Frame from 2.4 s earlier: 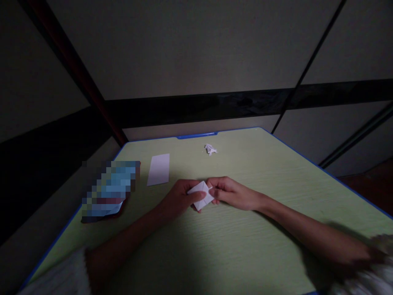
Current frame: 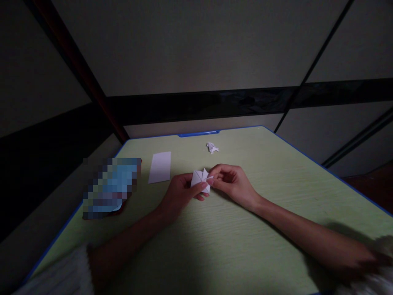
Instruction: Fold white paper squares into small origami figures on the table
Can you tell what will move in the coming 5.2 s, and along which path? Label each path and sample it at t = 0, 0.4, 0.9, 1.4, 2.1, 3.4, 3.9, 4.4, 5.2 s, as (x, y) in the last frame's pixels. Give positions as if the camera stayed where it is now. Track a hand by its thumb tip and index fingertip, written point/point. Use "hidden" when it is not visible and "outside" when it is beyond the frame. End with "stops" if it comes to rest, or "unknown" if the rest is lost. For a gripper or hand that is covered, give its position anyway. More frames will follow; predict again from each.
left hand: (210, 184)/(209, 185) (207, 184)/(208, 185) (204, 182)/(207, 184) (208, 183)/(208, 192) (210, 183)/(211, 187) (207, 183)/(207, 193) (206, 184)/(206, 191) (204, 183)/(202, 194) (208, 188)/(208, 196)
right hand: (206, 184)/(211, 181) (207, 183)/(209, 183) (209, 183)/(208, 183) (208, 185)/(208, 185) (206, 176)/(215, 191) (210, 180)/(215, 187) (207, 180)/(214, 187) (209, 178)/(214, 186) (207, 184)/(216, 193)

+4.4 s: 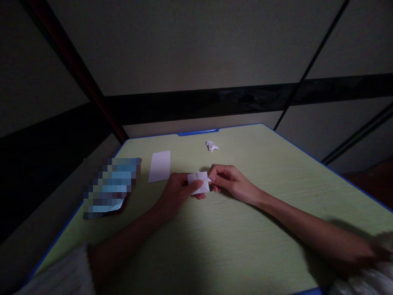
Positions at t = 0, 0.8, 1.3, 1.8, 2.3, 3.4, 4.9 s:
folded white origami paper: (199, 183) (203, 186) (206, 192) (206, 195) (207, 199) (206, 186) (203, 189)
left hand: (204, 182)/(203, 193) (208, 186)/(208, 195) (212, 195)/(211, 197) (214, 197)/(211, 199) (217, 201)/(215, 203) (209, 188)/(205, 190) (207, 183)/(207, 192)
right hand: (208, 176)/(213, 184) (207, 183)/(216, 191) (212, 192)/(216, 197) (210, 195)/(216, 199) (208, 194)/(216, 203) (210, 174)/(215, 181) (208, 183)/(210, 185)

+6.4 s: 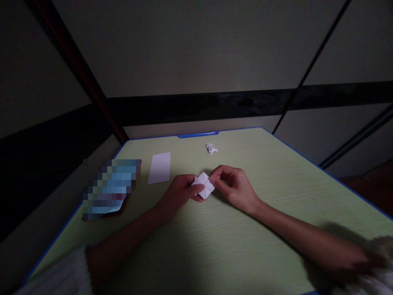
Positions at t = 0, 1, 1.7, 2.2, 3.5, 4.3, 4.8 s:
folded white origami paper: (203, 185) (203, 187) (201, 188) (205, 195) (200, 183) stops
right hand: (211, 179)/(212, 182) (210, 182)/(210, 186) (204, 186)/(211, 189) (208, 188)/(215, 193) (205, 183)/(210, 183) (209, 183)/(206, 183) (208, 183)/(206, 183)

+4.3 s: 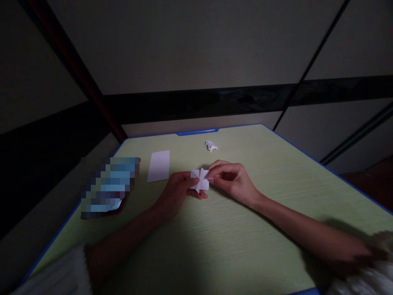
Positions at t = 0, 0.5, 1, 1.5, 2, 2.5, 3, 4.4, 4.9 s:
folded white origami paper: (200, 179) (199, 181) (200, 182) (201, 183) (200, 181) (201, 181) (201, 181) (203, 189) (204, 189)
left hand: (202, 179)/(205, 183) (206, 182)/(207, 186) (203, 183)/(205, 186) (207, 182)/(207, 187) (206, 180)/(207, 183) (205, 179)/(207, 184) (203, 181)/(207, 186) (212, 188)/(209, 193) (210, 188)/(207, 195)
right hand: (209, 180)/(206, 180) (208, 180)/(206, 180) (207, 182)/(206, 182) (208, 183)/(207, 184) (205, 179)/(213, 181) (205, 181)/(214, 181) (206, 180)/(215, 181) (208, 185)/(215, 192) (205, 186)/(213, 196)

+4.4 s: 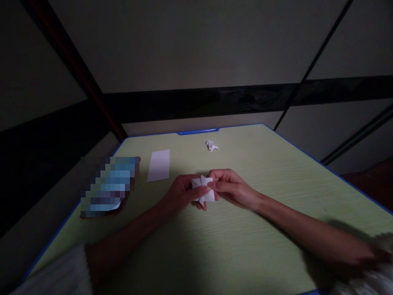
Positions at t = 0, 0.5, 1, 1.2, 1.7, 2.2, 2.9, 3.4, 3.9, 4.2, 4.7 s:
folded white origami paper: (203, 189) (204, 190) (205, 189) (202, 185) (204, 190) (206, 172) (202, 174) stops
left hand: (213, 189)/(210, 194) (211, 189)/(208, 195) (212, 189)/(209, 194) (208, 185)/(208, 188) (208, 183)/(209, 192) (192, 160)/(203, 174) (204, 178)/(205, 184) (205, 180)/(206, 187) stops
right hand: (209, 185)/(215, 193) (206, 186)/(214, 197) (210, 190)/(217, 196) (218, 169)/(215, 180) (207, 182)/(211, 186) (217, 175)/(215, 176) (207, 184)/(204, 186) (205, 181)/(210, 183) (208, 175)/(211, 178) (207, 174)/(212, 180) (207, 178)/(213, 186)

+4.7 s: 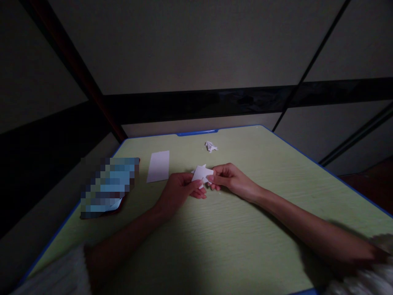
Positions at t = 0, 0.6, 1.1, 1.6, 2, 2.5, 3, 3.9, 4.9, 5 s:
folded white origami paper: (203, 175) (203, 176) (203, 175) (202, 176) (203, 176) (206, 183) (203, 181) (207, 174) (212, 195) (214, 196)
left hand: (205, 182)/(205, 188) (206, 185)/(206, 189) (204, 182)/(205, 188) (205, 183)/(205, 188) (205, 184)/(204, 191) (208, 188)/(204, 192) (208, 183)/(204, 193) (207, 182)/(204, 194) (214, 200)/(209, 210) (217, 202)/(210, 209)
right hand: (205, 178)/(211, 187) (204, 184)/(211, 188) (204, 184)/(212, 187) (203, 181)/(211, 189) (204, 190)/(209, 194) (209, 191)/(213, 194) (204, 193)/(210, 197) (205, 188)/(210, 195) (205, 183)/(210, 199) (208, 181)/(213, 198)

